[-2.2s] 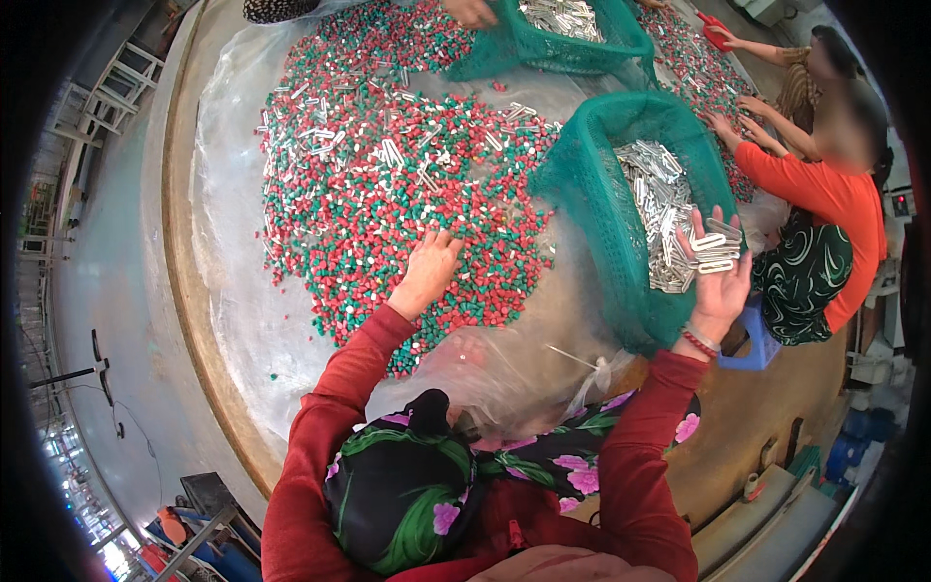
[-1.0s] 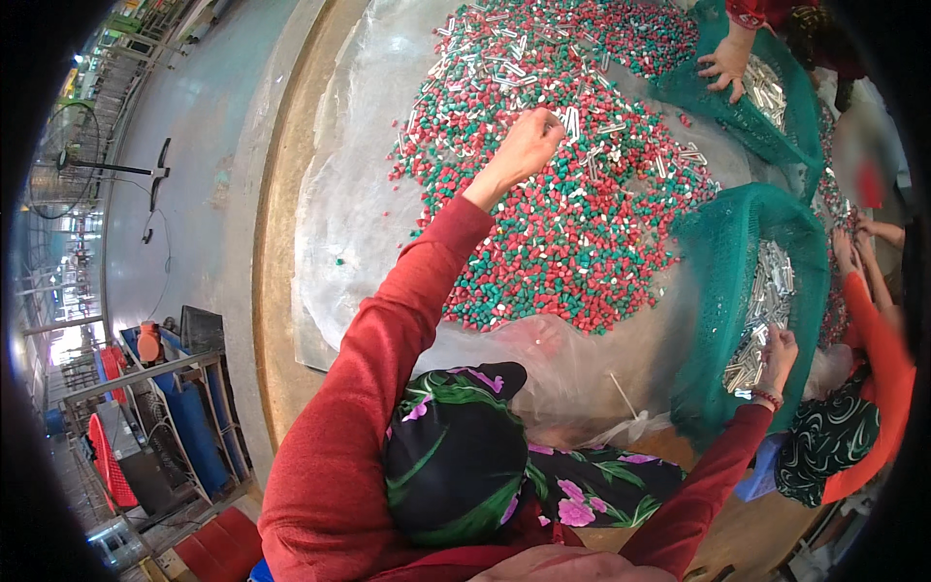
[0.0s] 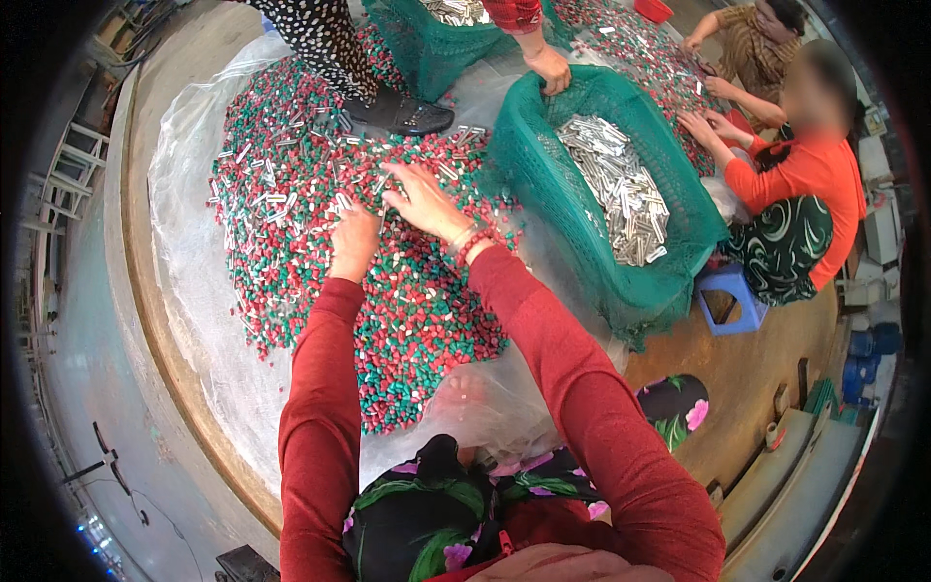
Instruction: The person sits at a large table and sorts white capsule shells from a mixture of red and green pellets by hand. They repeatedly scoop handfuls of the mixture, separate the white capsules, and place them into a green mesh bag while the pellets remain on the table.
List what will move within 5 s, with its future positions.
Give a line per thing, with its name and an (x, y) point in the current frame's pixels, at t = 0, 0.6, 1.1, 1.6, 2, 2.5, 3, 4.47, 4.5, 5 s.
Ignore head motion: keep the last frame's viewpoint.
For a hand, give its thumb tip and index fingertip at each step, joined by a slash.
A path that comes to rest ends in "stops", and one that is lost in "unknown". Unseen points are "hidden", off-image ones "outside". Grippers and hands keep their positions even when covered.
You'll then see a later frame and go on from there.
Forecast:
bunch of silver metal clips: hidden hidden hidden (426, 216) (422, 255) (461, 280) (445, 303) (481, 290) (493, 278) hidden
left hand: (371, 224)/(357, 215) (365, 237)/(342, 221) (390, 256)/(378, 247) (371, 287)/(355, 264) (393, 268)/(387, 253) (441, 294)/(438, 292) (428, 320)/(430, 326) (426, 276)/(424, 250) (411, 275)/(408, 249) (381, 310)/(365, 294)
right hand: (389, 196)/(391, 167) (405, 220)/(406, 187) (433, 300)/(417, 286) (413, 226)/(427, 214) (430, 248)/(426, 235) (468, 271)/(460, 265) (447, 303)/(433, 287) (516, 257)/(470, 246) (525, 246)/(480, 232) (535, 221)/(511, 211)

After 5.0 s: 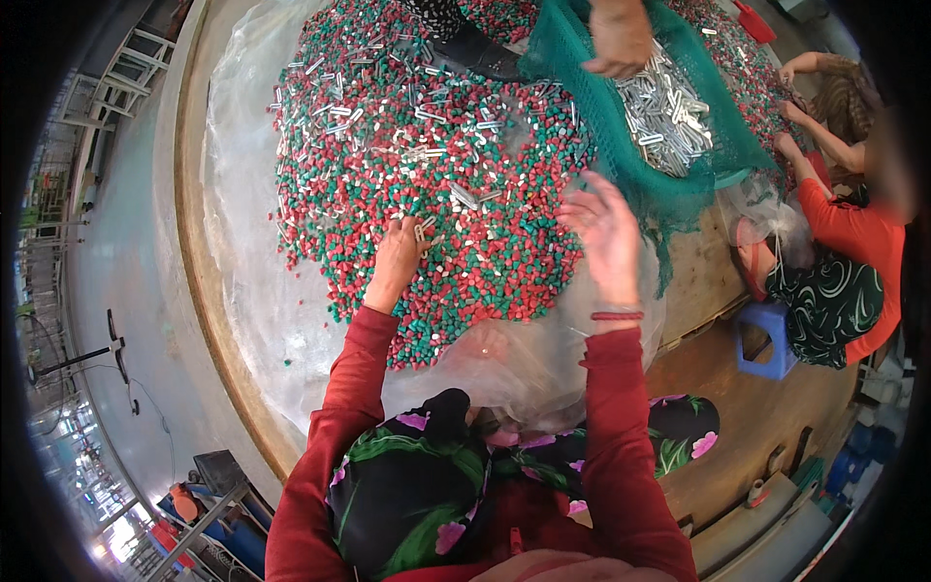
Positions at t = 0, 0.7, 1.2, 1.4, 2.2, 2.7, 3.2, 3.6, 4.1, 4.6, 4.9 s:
bunch of silver metal clips: hidden (482, 210) (512, 223) (542, 239) (532, 186) (505, 234) (529, 227) (584, 186) (572, 151) (545, 183) (519, 210)
left hand: (427, 244)/(415, 225) (372, 219)/(391, 195) (475, 195)/(482, 194) (482, 209)/(479, 202) (433, 253)/(419, 251) (370, 221)/(388, 247) (530, 221)/(524, 205) (447, 211)/(447, 185) (426, 210)/(431, 200) (484, 210)/(487, 194) (500, 213)/(498, 192)
right hand: (608, 190)/(585, 174) (488, 214)/(496, 211) (535, 222)/(524, 211) (560, 224)/(542, 218) (520, 192)/(519, 186) (496, 212)/(498, 218) (547, 210)/(515, 204) (594, 155)/(580, 168) (562, 169)/(576, 147) (534, 173)/(546, 164) (490, 220)/(499, 212)

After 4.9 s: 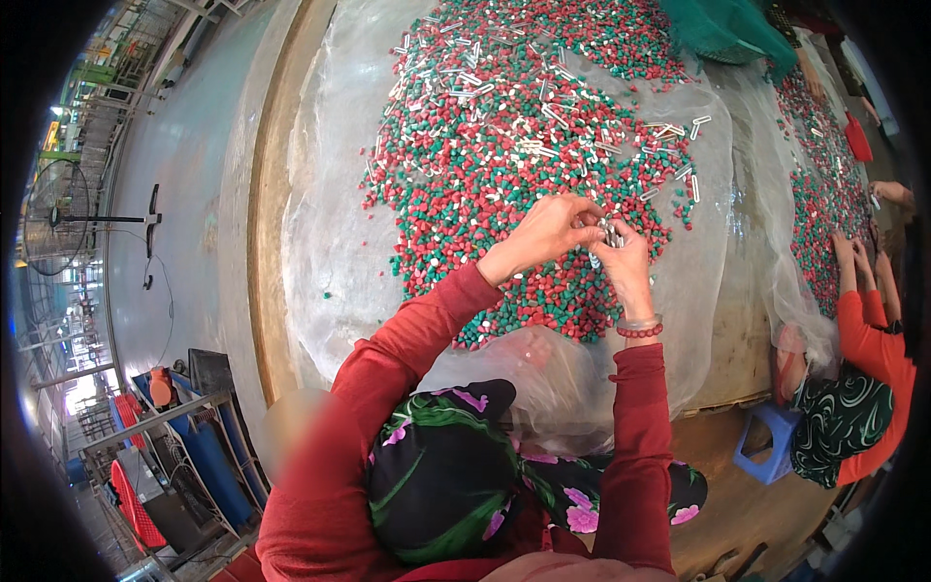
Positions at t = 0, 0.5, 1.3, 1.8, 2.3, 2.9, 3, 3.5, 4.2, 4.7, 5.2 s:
bunch of silver metal clips: (611, 234) (590, 242) (595, 294) (598, 289) (617, 270) (624, 282) (629, 292) (729, 279) hidden hidden hidden
green mesh-lined basket: (727, 29) (727, 29) (727, 29) (727, 29) (727, 29) (727, 29) (727, 29) (727, 29) (768, 147) (765, 137) (765, 137)
left hand: (596, 231)/(599, 211) (572, 221)/(573, 216) (595, 238)/(597, 215) (537, 188)/(531, 180) (559, 168)/(555, 168) (593, 223)/(599, 198) (575, 218)/(579, 197) (550, 202)/(550, 186) (512, 194)/(513, 182) (494, 192)/(496, 179) (496, 200)/(495, 189)
right hand: (583, 234)/(592, 230) (582, 237)/(585, 226) (620, 274)/(598, 260) (620, 275)/(607, 250) (645, 258)/(633, 227) (642, 267)/(631, 246) (647, 278)/(637, 260) (756, 275)/(743, 251) (768, 190)/(765, 150) (733, 150)/(740, 114) (673, 151)/(694, 150)

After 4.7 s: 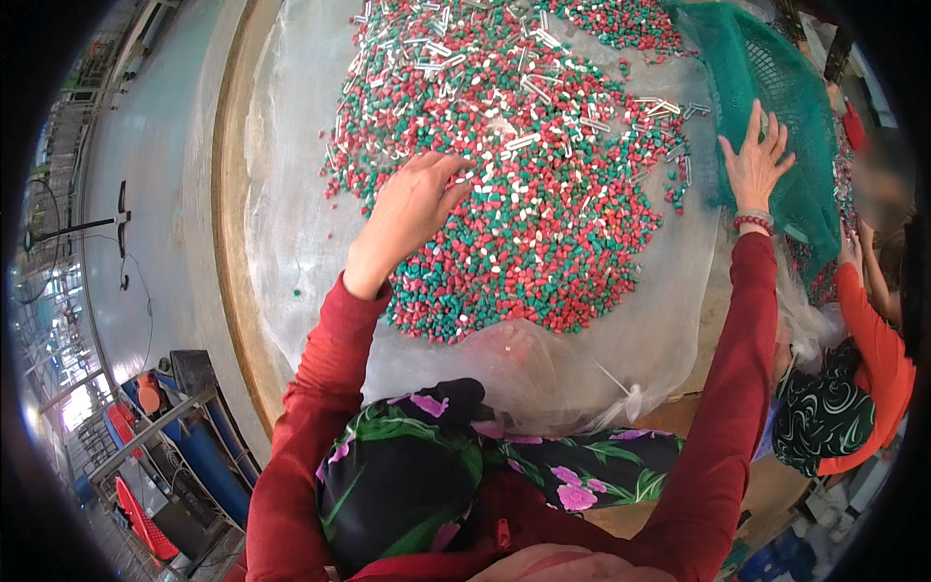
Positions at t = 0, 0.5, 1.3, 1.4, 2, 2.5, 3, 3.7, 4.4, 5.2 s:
bunch of silver metal clips: hidden hidden (565, 219) (565, 230) (569, 247) (558, 240) (560, 235) (581, 188) (608, 316) (609, 341)
left hand: (468, 184)/(470, 167) (469, 187)/(469, 173) (556, 235)/(555, 206) (563, 248)/(568, 220) (508, 188)/(512, 176) (549, 180)/(560, 175) (544, 199)/(536, 205) (577, 236)/(569, 224) (572, 239)/(564, 216) (578, 208)/(567, 189)
right hand: (737, 137)/(749, 101) (666, 126)/(688, 125) (617, 193)/(578, 181) (616, 202)/(580, 189) (572, 232)/(577, 202) (591, 265)/(615, 232) (587, 231)/(587, 223) (586, 188)/(594, 180) (614, 316)/(613, 297) (633, 320)/(628, 298)

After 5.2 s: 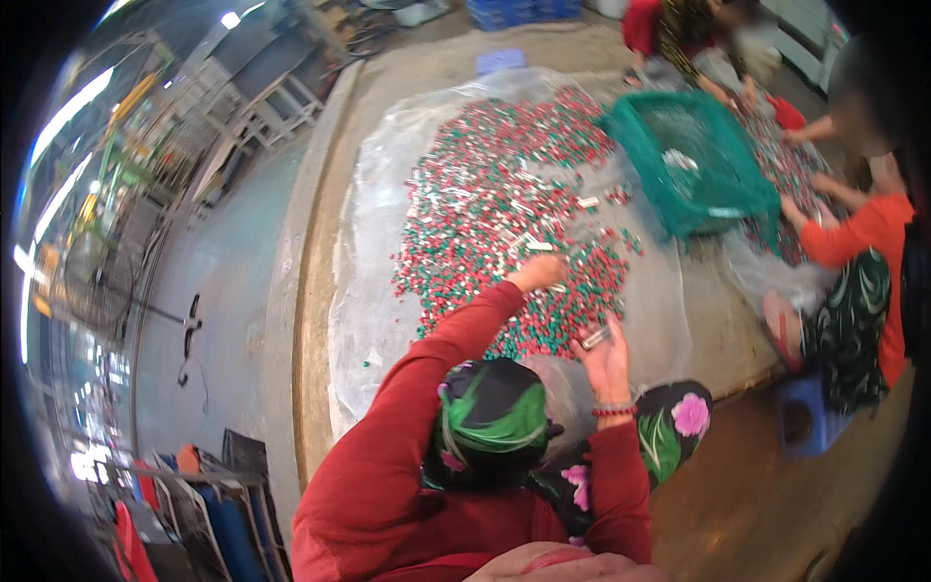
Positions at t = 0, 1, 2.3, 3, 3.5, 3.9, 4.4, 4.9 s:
bunch of silver metal clips: (595, 338) (611, 320) (832, 359) (695, 179) hidden hidden hidden hidden
translucent plastic sheet: (560, 381) hidden (601, 331) (596, 424) (554, 399) stops
left hand: (566, 278)/(558, 270) (601, 244)/(623, 254) (591, 279)/(590, 275) (587, 419)/(603, 428) (453, 287)/(460, 290) (376, 463)/(372, 461) (342, 407)/(337, 409) (548, 206)/(547, 206)
right hand: (610, 319)/(605, 310) (648, 322)/(628, 298) (872, 324)/(860, 331) (692, 141)/(688, 166) unknown

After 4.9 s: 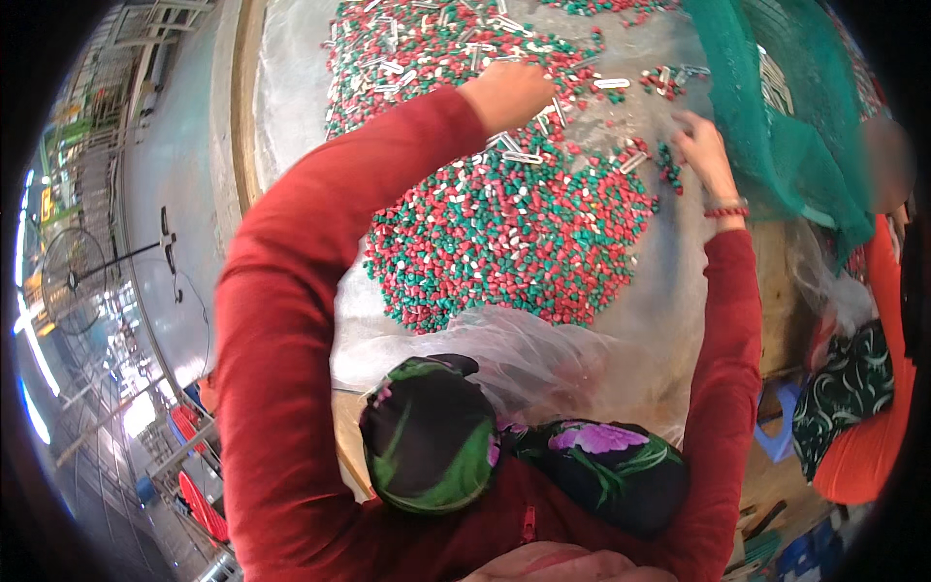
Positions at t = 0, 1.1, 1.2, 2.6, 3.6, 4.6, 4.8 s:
bunch of silver metal clips: hidden hidden hidden (578, 196) (594, 195) (624, 200) (637, 198)
bunch of silver metal clips: hidden hidden hidden (538, 172) (517, 174) (548, 205) hidden
left hand: (528, 100)/(525, 97) (472, 151)/(464, 130) (473, 157)/(464, 133) (552, 187)/(549, 183) (521, 154)/(547, 149) (563, 210)/(553, 197) (564, 225)/(552, 214)
right hand: (677, 133)/(672, 110) (537, 143)/(528, 135) (539, 158)/(530, 149) (598, 179)/(586, 167) (609, 185)/(605, 178) (633, 199)/(626, 178) (645, 200)/(634, 188)

